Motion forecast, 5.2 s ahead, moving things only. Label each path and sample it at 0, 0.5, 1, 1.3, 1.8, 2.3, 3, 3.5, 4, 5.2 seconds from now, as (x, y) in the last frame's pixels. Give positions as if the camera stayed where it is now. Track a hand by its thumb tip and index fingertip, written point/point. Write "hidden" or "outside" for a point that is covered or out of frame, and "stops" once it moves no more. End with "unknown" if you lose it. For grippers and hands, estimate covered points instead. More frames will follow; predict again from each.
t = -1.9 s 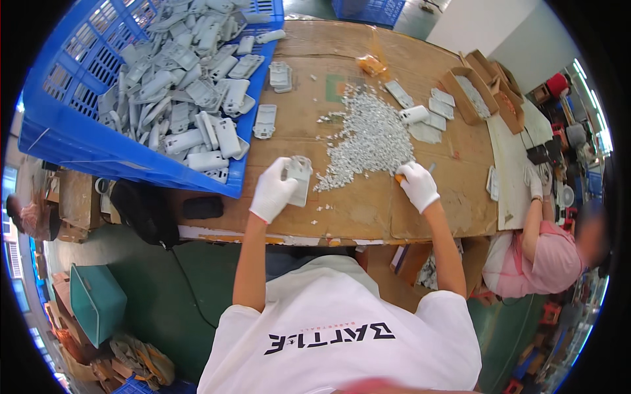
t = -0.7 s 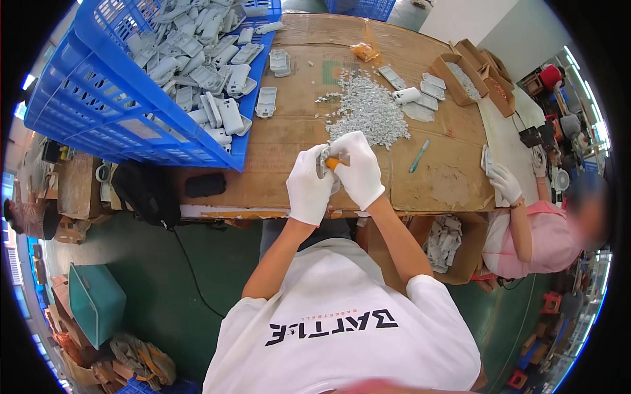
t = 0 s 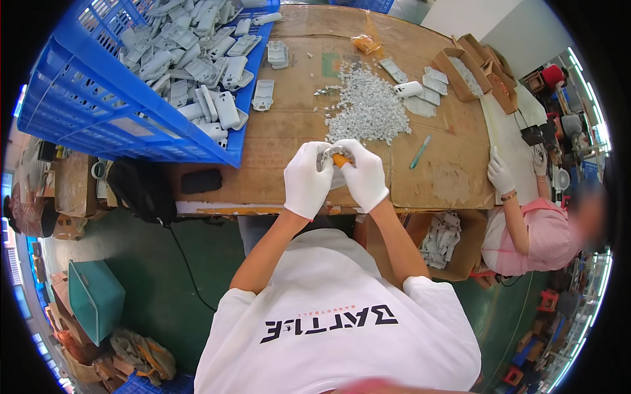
white plastic casing shell: (333, 167) (338, 158) (343, 154) (435, 131) (488, 160) stops
white plastic casing shell: (262, 95) (262, 95) (262, 95) (262, 95) (278, 123) (292, 150) (301, 144) (316, 155) (328, 157) (342, 159)
left hand: (325, 158)/(326, 150) (331, 158)/(330, 147) (336, 156)/(335, 143) (326, 127)/(316, 103) (275, 105)/(269, 99) (289, 139)/(284, 124) (287, 143)/(281, 136) (314, 159)/(308, 131) (327, 161)/(326, 136) (331, 150)/(329, 146)
right hand: (342, 160)/(338, 146) (342, 179)/(341, 159) (344, 181)/(348, 154) (433, 154)/(436, 137) (419, 146)/(421, 139) (409, 136)/(407, 132) (366, 161)/(362, 153) (331, 149)/(326, 141) (332, 146)/(336, 136) (340, 176)/(350, 141)

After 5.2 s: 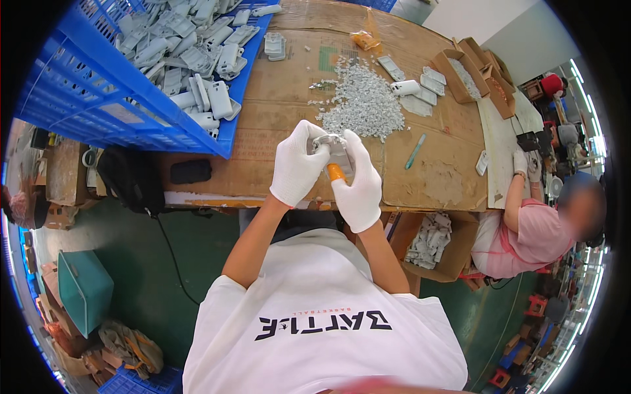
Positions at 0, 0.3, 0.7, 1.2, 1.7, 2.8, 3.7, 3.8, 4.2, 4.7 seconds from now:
white plastic casing shell: (335, 154) (330, 151) (329, 146) (422, 122) (475, 156) stops
white plastic casing shell: (274, 45) (274, 45) (274, 45) (274, 45) (271, 56) (322, 125) (320, 144) (324, 145) (325, 150) (325, 141)
left hand: (324, 144)/(322, 140) (323, 154)/(325, 136) (320, 153)/(324, 131) (322, 80)/(320, 66) (275, 66)/(277, 65) (311, 130)/(297, 93) (320, 143)/(320, 122) (325, 146)/(326, 125) (322, 146)/(325, 134) (316, 132)/(317, 124)
right hand: (332, 171)/(344, 136) (325, 176)/(333, 150) (324, 174)/(325, 142) (409, 140)/(421, 128) (426, 140)/(428, 129) (350, 133)/(350, 126) (328, 137)/(335, 131) (331, 137)/(330, 124) (335, 147)/(333, 137) (326, 158)/(335, 133)

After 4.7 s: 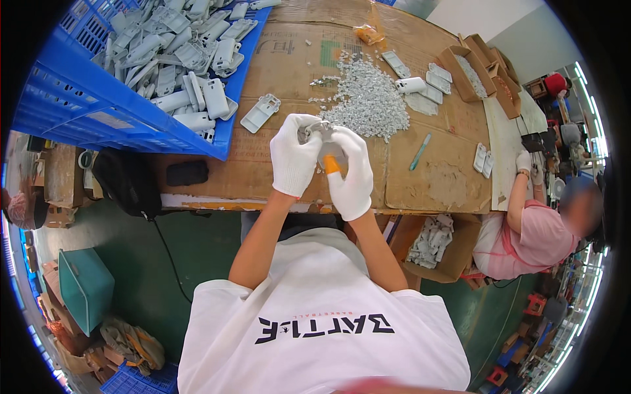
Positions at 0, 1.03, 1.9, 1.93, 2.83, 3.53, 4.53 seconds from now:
white plastic casing shell: (326, 144) (347, 149) (480, 159) stops
white plastic casing shell: (259, 113) (259, 113) (295, 130) (296, 131) (340, 164) stops
left hand: (317, 132)/(318, 123) (331, 149)/(330, 120) (292, 128)/(293, 113) (294, 134)/(293, 113) (333, 164)/(337, 140) (339, 162)/(344, 141) (331, 156)/(338, 146)
right hand: (327, 160)/(337, 134) (360, 161)/(363, 139) (394, 151)/(390, 144) (393, 150)/(390, 145) (385, 152)/(384, 146) (346, 156)/(350, 146) (349, 167)/(351, 150)

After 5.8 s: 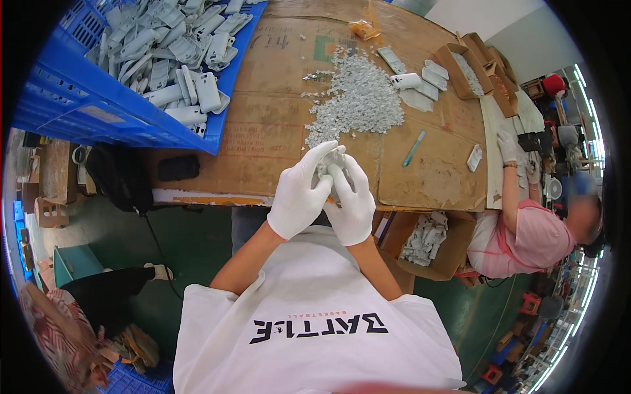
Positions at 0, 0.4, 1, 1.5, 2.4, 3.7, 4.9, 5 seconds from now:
white plastic casing shell: (332, 167) (332, 163) (327, 163) (357, 177) (481, 154) hidden hidden hidden
white plastic casing shell: (207, 92) (207, 92) (207, 92) (207, 92) (199, 89) (273, 119) (301, 89) (299, 84)
left hand: (324, 176)/(333, 141) (330, 177)/(331, 139) (326, 174)/(331, 140) (350, 187)/(362, 144) (217, 106)/(207, 85) (266, 117)/(265, 106) (295, 86)/(300, 69) (296, 84)/(300, 66)
right hand: (321, 189)/(332, 165) (326, 191)/(328, 164) (327, 187)/(327, 163) (334, 194)/(355, 173) (469, 155)/(476, 151) (380, 132)/(380, 134) (383, 142)/(385, 141) (383, 143)/(385, 141)

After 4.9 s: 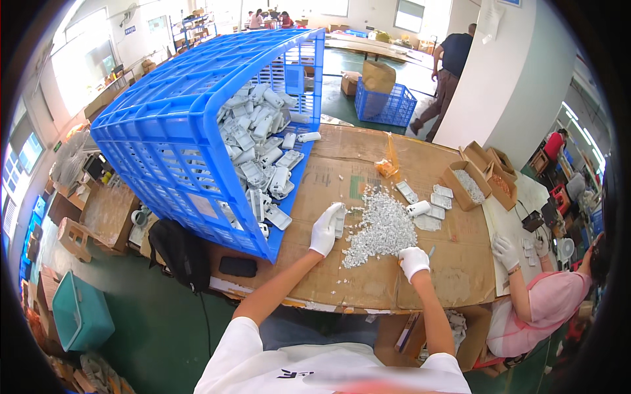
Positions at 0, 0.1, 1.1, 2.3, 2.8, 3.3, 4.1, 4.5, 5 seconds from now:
left hand: (334, 219)/(338, 205) (334, 217)/(338, 202) (339, 225)/(339, 212) (337, 226)/(340, 216) stops
right hand: (402, 261)/(403, 261) (402, 262)/(404, 261) (340, 221)/(343, 217) (344, 222)/(347, 209) (340, 222)/(343, 212) (347, 224)/(347, 215) (353, 224)/(348, 212) (349, 228)/(347, 214) (346, 226)/(349, 220)

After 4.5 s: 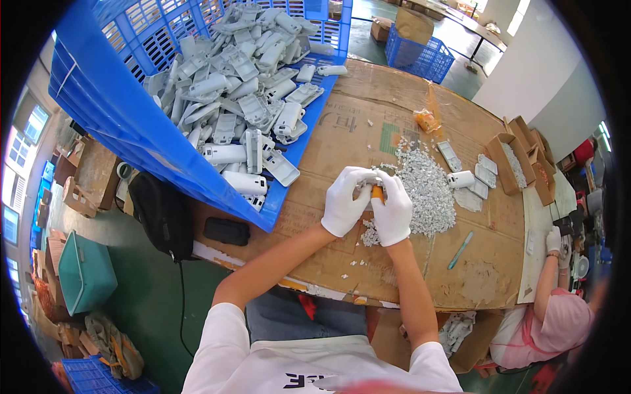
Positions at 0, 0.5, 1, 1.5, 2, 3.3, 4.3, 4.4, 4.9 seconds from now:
white plastic casing shell: (367, 187) (370, 190) (377, 188) (363, 182) (363, 180) (362, 180) (515, 243) stops
white plastic casing shell: (282, 168) (282, 168) (282, 168) (282, 168) (282, 168) (282, 168) (292, 168) (287, 166) (300, 186)
left hand: (368, 186)/(371, 175) (366, 186)/(369, 175) (369, 190)/(372, 172) (364, 181)/(361, 164) (363, 182)/(363, 162) (360, 183)/(358, 163) (307, 183)/(307, 158) (303, 181)/(303, 159) (305, 205)/(312, 192)
right hand: (377, 190)/(377, 171) (374, 187)/(379, 180) (376, 187)/(382, 173) (369, 196)/(366, 176) (368, 200)/(363, 175) (366, 199)/(366, 177) (502, 240)/(509, 241) (505, 241)/(513, 242) (426, 240)/(427, 231)

